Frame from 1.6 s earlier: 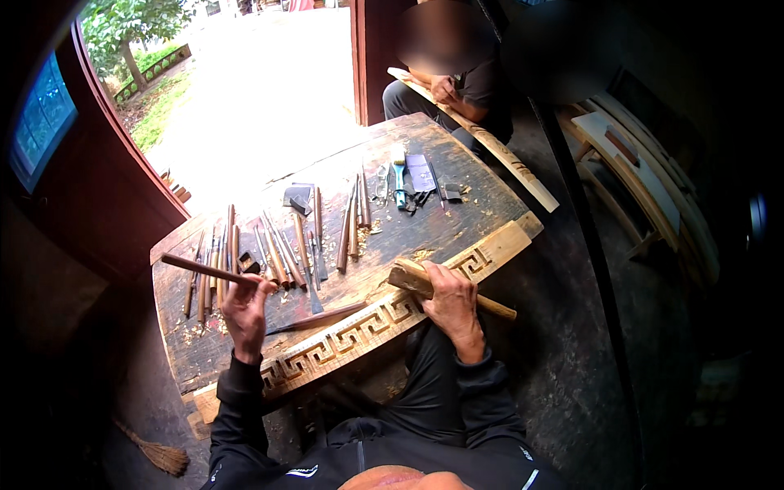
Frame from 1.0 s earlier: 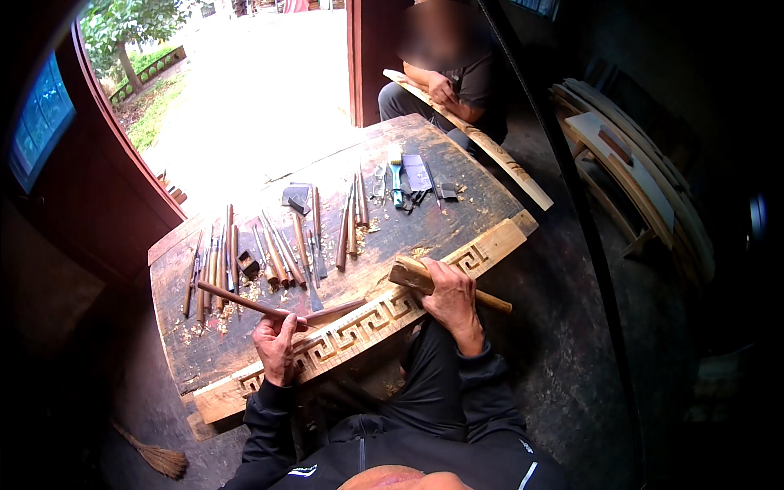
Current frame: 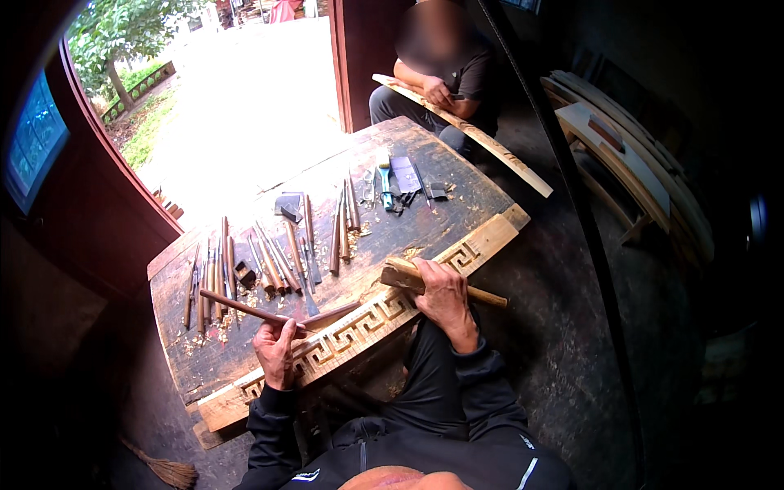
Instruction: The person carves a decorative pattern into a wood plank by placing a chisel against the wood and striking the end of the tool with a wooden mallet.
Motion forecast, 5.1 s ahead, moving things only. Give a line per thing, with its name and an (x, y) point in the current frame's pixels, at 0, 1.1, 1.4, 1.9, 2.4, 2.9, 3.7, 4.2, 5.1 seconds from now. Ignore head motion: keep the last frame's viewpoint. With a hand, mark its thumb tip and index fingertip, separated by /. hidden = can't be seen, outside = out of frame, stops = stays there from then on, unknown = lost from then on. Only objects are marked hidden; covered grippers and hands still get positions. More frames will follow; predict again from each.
long chisel with dark wooden handle: (257, 312) (261, 312) (261, 312) (261, 311) (262, 312) (262, 312) (260, 311) (275, 289) (204, 263)
left hand: (289, 320)/(291, 321) (291, 320)/(293, 321) (292, 321)/(293, 322) (293, 321)/(294, 323) (293, 321)/(294, 323) (293, 321)/(294, 323) (300, 322)/(300, 321) (309, 307)/(307, 305) (233, 264)/(228, 262)

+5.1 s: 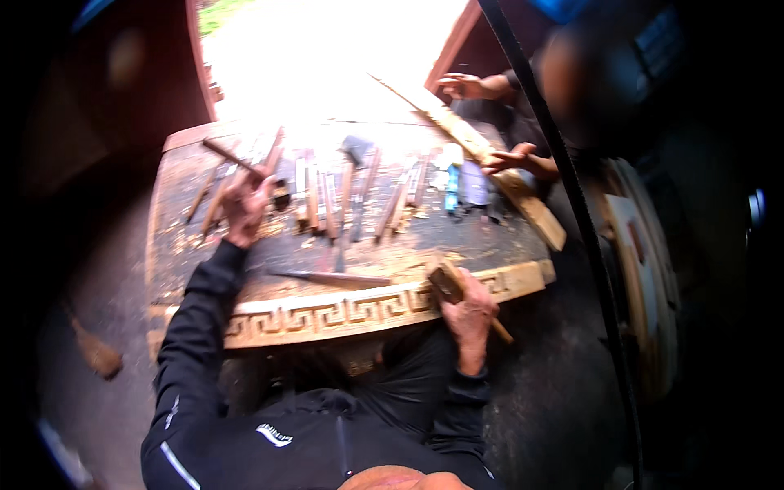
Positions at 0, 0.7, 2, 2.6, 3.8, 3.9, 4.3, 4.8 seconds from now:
long chisel with dark wooden handle: (240, 162) (246, 185) stops
left hand: (271, 178)/(267, 173) (280, 198)/(277, 194) stops

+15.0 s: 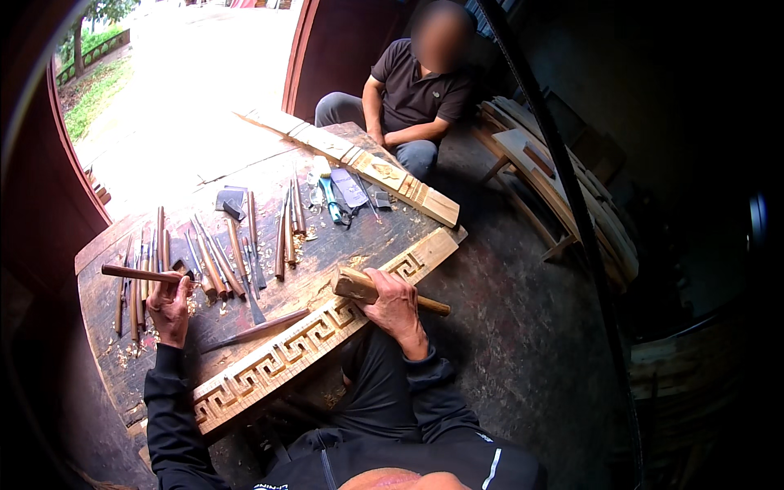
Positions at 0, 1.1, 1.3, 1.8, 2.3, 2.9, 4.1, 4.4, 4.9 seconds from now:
long chisel with dark wooden handle: (149, 276) (149, 276) (148, 275) (149, 274) (154, 273) hidden (139, 280) (138, 278) (133, 273)
left hand: (183, 280)/(181, 277) (184, 280)/(182, 278) (184, 280)/(182, 278) (183, 279)/(183, 276) (189, 279)/(186, 277) (139, 270)/(138, 272) (163, 273)/(162, 274) (163, 274)/(163, 274) (161, 275)/(155, 267)

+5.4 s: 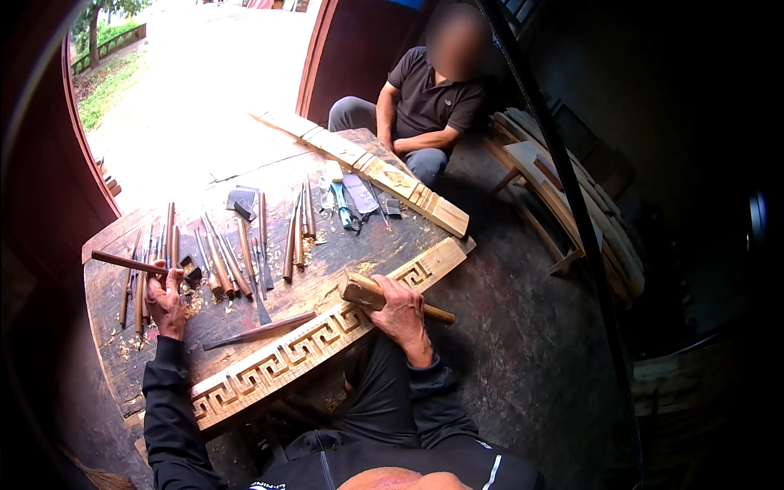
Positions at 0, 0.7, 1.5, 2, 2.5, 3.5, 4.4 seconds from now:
long chisel with dark wooden handle: (141, 267) (141, 267) (136, 266) (182, 335) (185, 324) (217, 332) (224, 326)
left hand: (170, 270)/(165, 263) (170, 270)/(166, 263) (169, 272)/(170, 269) (210, 334)/(202, 326) (221, 332)/(215, 325) (263, 358)/(259, 341) (263, 357)/(260, 340)
right hand: (365, 303)/(373, 277) (360, 303)/(372, 278) (366, 302)/(370, 279) (367, 305)/(373, 280) (383, 302)/(387, 275) unknown

